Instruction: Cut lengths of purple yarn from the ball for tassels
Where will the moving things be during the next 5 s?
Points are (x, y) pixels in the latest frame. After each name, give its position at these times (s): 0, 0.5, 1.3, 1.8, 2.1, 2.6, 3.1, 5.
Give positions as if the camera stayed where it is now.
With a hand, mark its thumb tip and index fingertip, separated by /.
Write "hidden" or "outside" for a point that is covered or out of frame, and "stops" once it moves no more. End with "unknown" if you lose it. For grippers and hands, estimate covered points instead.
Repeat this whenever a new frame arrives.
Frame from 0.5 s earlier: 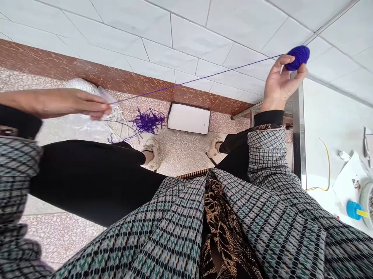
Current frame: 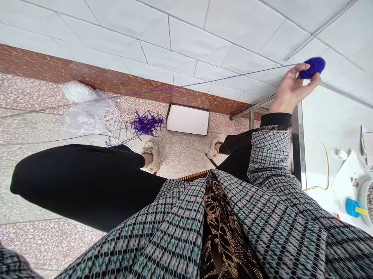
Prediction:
purple yarn ball: (312, 67) (197, 81) (188, 105) (182, 87) (182, 92) (203, 70) (212, 100) (234, 61)
right hand: (290, 79)/(275, 91) (195, 79)/(201, 77) (184, 104)/(183, 100) (179, 77)/(184, 85) (174, 86)/(183, 83) (195, 64)/(203, 65) (209, 97)/(196, 88) (222, 52)/(220, 61)

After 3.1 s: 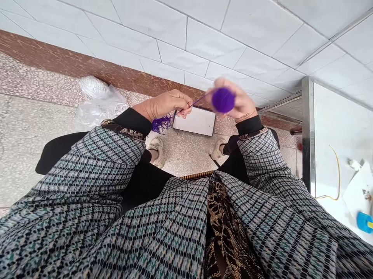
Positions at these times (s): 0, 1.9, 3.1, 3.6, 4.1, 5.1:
purple yarn ball: (223, 100) (247, 63) (266, 55) (216, 72) (211, 92) (214, 97)
left hand: (192, 109)/(181, 113) (115, 69)/(111, 75) (179, 110)/(175, 111) (203, 94)/(206, 98) (189, 97)/(186, 103) (193, 109)/(188, 115)
right hand: (221, 97)/(207, 88) (237, 53)/(234, 63) (267, 56)/(271, 55) (210, 67)/(215, 71) (207, 91)/(204, 80) (214, 96)/(205, 87)

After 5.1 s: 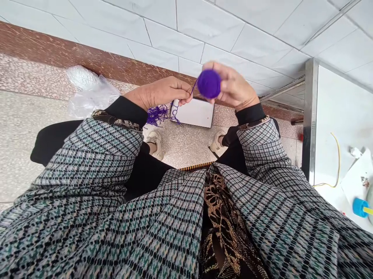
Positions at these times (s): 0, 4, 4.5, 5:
purple yarn ball: (209, 84) (220, 51) (210, 40) (200, 86)
left hand: (188, 99)/(183, 105) (164, 51)/(172, 44) (188, 73)/(191, 80) (175, 84)/(173, 91)
right hand: (209, 83)/(200, 73) (222, 44)/(226, 54) (204, 39)/(214, 44) (201, 84)/(195, 75)

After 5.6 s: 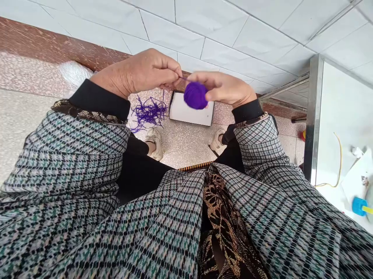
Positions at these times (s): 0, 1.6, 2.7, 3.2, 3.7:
purple yarn ball: (196, 95) (315, 16) hidden hidden (348, 22)
left hand: (176, 81)/(173, 88) (157, 112)/(147, 108) unknown
right hand: (201, 101)/(192, 84) (306, 24)/(312, 22) unknown

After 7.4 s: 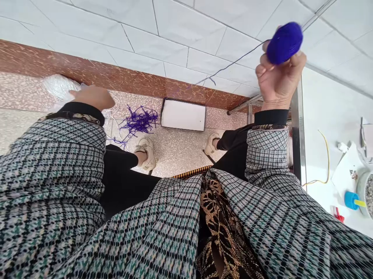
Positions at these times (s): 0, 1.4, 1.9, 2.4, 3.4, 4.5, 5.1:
purple yarn ball: (284, 43) (231, 52) (268, 31) (236, 43) (283, 32) (231, 63) (206, 58)
right hand: (283, 54)/(277, 49) (230, 50)/(230, 55) (274, 28)/(263, 37) (239, 35)/(230, 49) (271, 52)/(263, 42) (238, 58)/(222, 56) (203, 34)/(204, 59)

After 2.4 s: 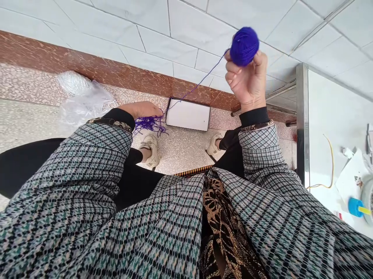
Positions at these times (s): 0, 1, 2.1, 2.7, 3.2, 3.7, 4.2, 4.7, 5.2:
purple yarn ball: (244, 47) (290, 37) (238, 65) (214, 60) (312, 47) (265, 52) (222, 54) (287, 45) (203, 67)
left hand: (162, 115)/(160, 119) (160, 98)/(157, 102) (163, 63)/(169, 55) (196, 78)/(194, 82) unknown
right hand: (248, 39)/(238, 52) (278, 56)/(270, 47) (246, 61)/(229, 59) (213, 37)/(212, 60) (326, 11)/(304, 26) (277, 37)/(266, 52) (225, 38)/(220, 56) (293, 27)/(282, 49) (201, 58)/(201, 62)

